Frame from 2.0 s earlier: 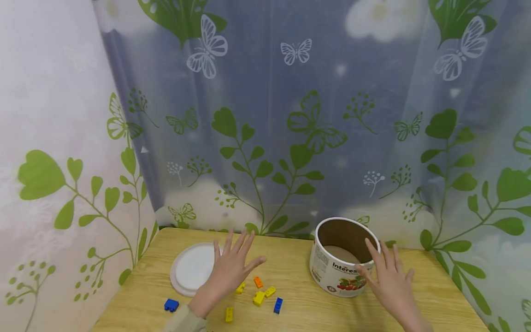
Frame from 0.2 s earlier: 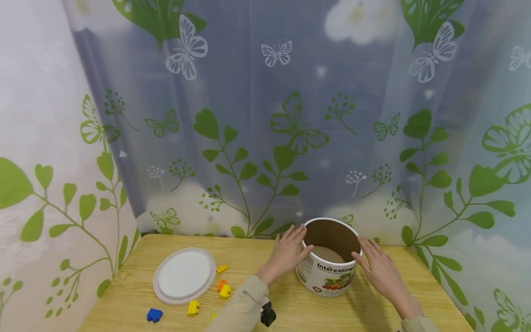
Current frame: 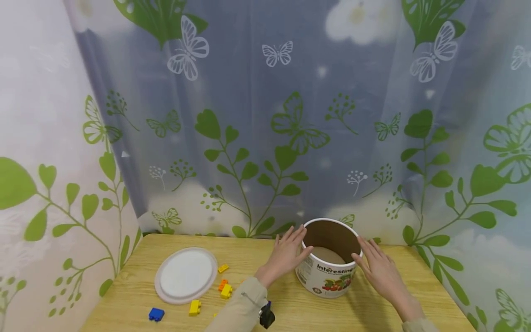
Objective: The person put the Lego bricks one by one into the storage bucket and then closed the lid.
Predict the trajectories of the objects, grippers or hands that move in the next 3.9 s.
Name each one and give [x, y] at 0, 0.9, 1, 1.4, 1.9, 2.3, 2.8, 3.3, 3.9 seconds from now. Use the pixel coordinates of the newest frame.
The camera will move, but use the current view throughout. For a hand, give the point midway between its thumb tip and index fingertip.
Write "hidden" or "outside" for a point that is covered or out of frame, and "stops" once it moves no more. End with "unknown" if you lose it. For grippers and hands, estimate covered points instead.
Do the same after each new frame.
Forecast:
white storage bucket: [329, 259] [322, 268] [320, 269] [317, 275] [314, 281] [310, 286] [301, 290] stops
left hand: [307, 235] [298, 244] [297, 245] [294, 250] [290, 256] [285, 261] [276, 264] unknown
right hand: [351, 241] [344, 250] [344, 252] [342, 257] [339, 264] [335, 269] [327, 272] [324, 265] [319, 259]

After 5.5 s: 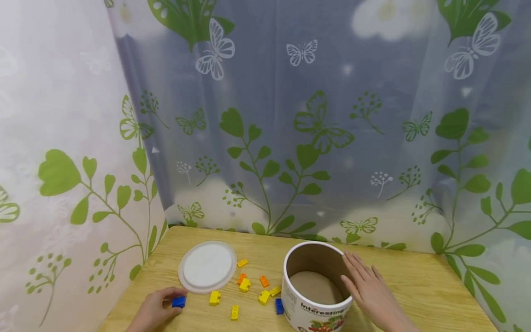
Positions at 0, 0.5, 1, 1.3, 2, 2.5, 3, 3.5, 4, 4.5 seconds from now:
chunky blue Lego brick: [178, 302] [183, 297] [202, 279] [218, 269] [251, 254] [279, 252] [301, 253] [319, 258] [322, 265] [336, 290]
left hand: [190, 294] [195, 290] [213, 273] [228, 263] [259, 250] [284, 248] [306, 251] [322, 255] [325, 261] [326, 255]

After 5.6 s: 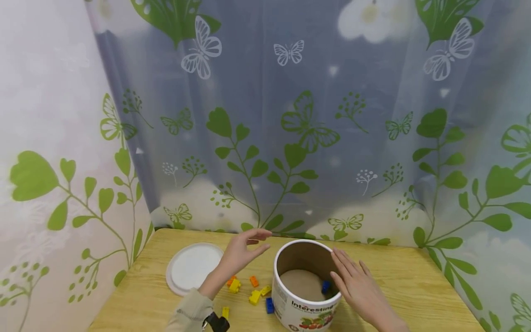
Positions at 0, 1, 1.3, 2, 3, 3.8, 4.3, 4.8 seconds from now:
chunky yellow Lego brick: [204, 300] [204, 300] [204, 300] [204, 304] [215, 279] [236, 264] [255, 253] [282, 247]
left hand: [271, 237] [219, 273] [212, 288] [212, 298] [223, 274] [242, 260] [260, 249] [285, 244]

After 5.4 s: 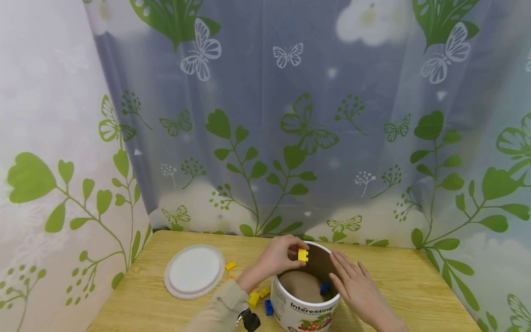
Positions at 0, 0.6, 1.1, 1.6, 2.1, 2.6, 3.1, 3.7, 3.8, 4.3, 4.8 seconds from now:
chunky yellow Lego brick: [303, 255] [310, 263] [317, 287] stops
left hand: [304, 252] [312, 259] [313, 257] [305, 242] [280, 234] [254, 244] [243, 261] [240, 279] [240, 280] [237, 285] [239, 292]

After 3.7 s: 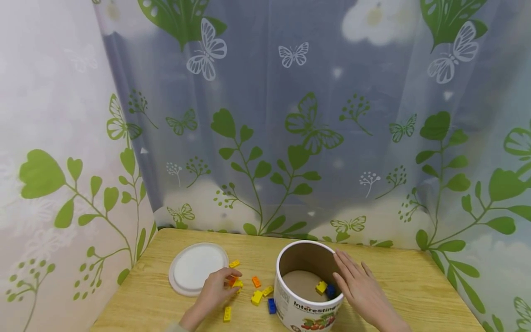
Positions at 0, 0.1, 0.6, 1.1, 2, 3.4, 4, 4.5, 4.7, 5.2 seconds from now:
chunky yellow Lego brick: [237, 285] [238, 285] [236, 289] [236, 295] [246, 269] [301, 253] [309, 261] [307, 298] stops
left hand: [243, 277] [243, 278] [241, 284] [242, 290] [250, 265] [302, 250] [311, 257] [312, 253] [312, 250] [305, 241]

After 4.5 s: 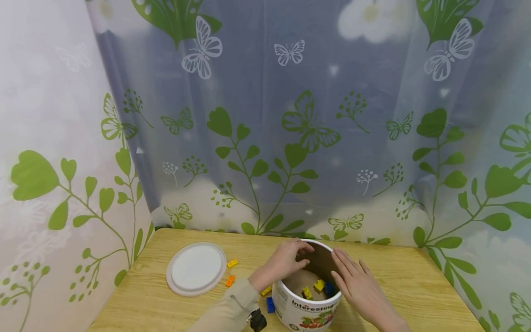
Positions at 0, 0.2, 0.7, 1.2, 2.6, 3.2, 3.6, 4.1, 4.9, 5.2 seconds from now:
flat yellow Lego brick: [232, 263] [232, 263] [232, 263] hidden [234, 261] [235, 263] [238, 256] [248, 248] [275, 244] [289, 246]
left hand: [309, 252] [310, 248] [303, 240] [275, 229] [238, 256] [240, 259] [245, 251] [255, 244] [280, 241] [293, 243]

